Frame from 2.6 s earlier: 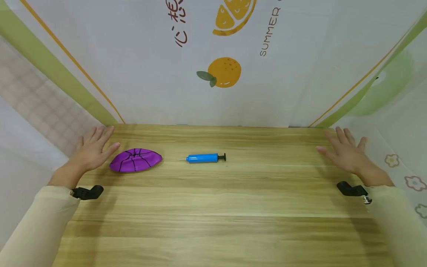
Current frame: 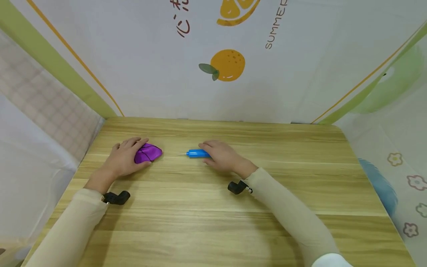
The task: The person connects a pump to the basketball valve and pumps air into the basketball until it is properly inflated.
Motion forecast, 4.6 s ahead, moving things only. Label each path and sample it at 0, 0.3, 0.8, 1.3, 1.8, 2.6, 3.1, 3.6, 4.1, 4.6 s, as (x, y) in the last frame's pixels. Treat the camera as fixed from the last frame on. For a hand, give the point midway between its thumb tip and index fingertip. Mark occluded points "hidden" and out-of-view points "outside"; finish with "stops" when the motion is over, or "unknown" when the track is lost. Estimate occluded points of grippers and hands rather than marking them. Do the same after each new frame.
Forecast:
purple mini basketball: (140, 154) (140, 154) (136, 154) (136, 154) (135, 154) (135, 154) (144, 149) (152, 148) (159, 148) (161, 149)
blue hand pump with black plunger: (202, 154) (203, 154) (201, 153) (201, 153) (203, 154) (208, 151) (211, 149) (215, 149) stops
left hand: (145, 151) (149, 151) (153, 150) (155, 153) (155, 152) (155, 151) (163, 149) (170, 150) (177, 151) (178, 155)
right hand: (198, 153) (196, 154) (196, 154) (197, 152) (196, 152) (200, 150) (204, 148) (206, 148) stops

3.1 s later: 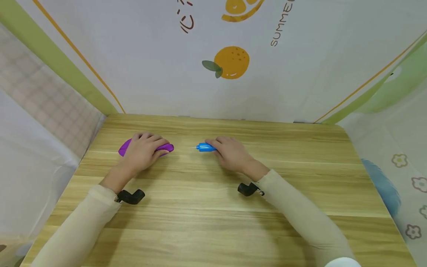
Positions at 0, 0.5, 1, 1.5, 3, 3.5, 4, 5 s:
purple mini basketball: (145, 148) (153, 147) (160, 146) (163, 148) (163, 148) (164, 148) (167, 148) (170, 146)
left hand: (165, 148) (172, 148) (179, 150) (180, 153) (184, 152) (186, 152) stops

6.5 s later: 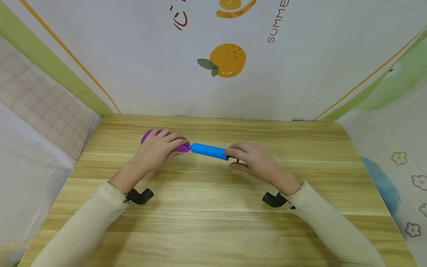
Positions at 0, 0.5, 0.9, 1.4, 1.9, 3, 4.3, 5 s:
purple mini basketball: (165, 142) (166, 138) (171, 140) (172, 142) (177, 140) stops
blue hand pump with black plunger: (209, 151) (209, 153) (209, 160) stops
left hand: (182, 148) (183, 147) (184, 151) (187, 155) (207, 162) (218, 168) stops
right hand: (224, 162) (225, 171) (223, 179) (224, 182) (223, 183) (224, 181) (227, 177) (245, 185)

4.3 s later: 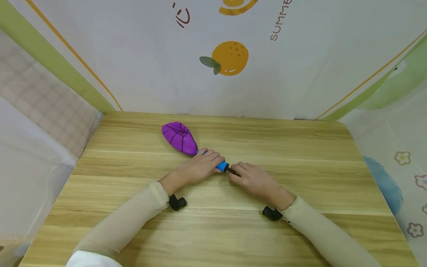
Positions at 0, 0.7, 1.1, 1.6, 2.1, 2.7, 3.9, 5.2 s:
right hand: (228, 176) (247, 184) (256, 189) (251, 182) (235, 170) (240, 175) (240, 172) (249, 180)

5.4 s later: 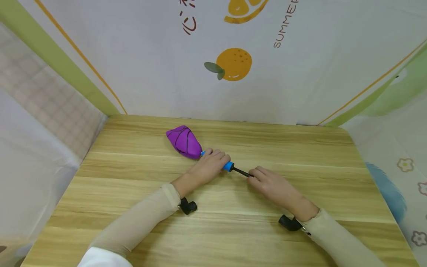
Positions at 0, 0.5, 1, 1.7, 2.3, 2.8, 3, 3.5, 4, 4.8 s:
right hand: (248, 180) (235, 174) (248, 181) (253, 183) (236, 175) (237, 180) (244, 183) (256, 191) (245, 183) (234, 181)

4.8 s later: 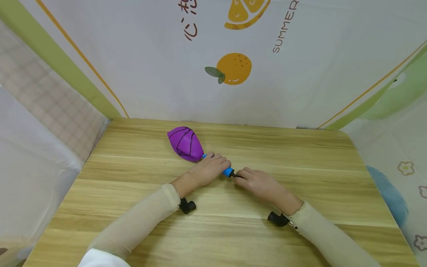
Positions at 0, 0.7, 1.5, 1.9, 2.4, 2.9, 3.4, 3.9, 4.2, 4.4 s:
right hand: (234, 183) (253, 193) (245, 184) (234, 179) (240, 185) (259, 197) (241, 186) (230, 181) (239, 185) (249, 191)

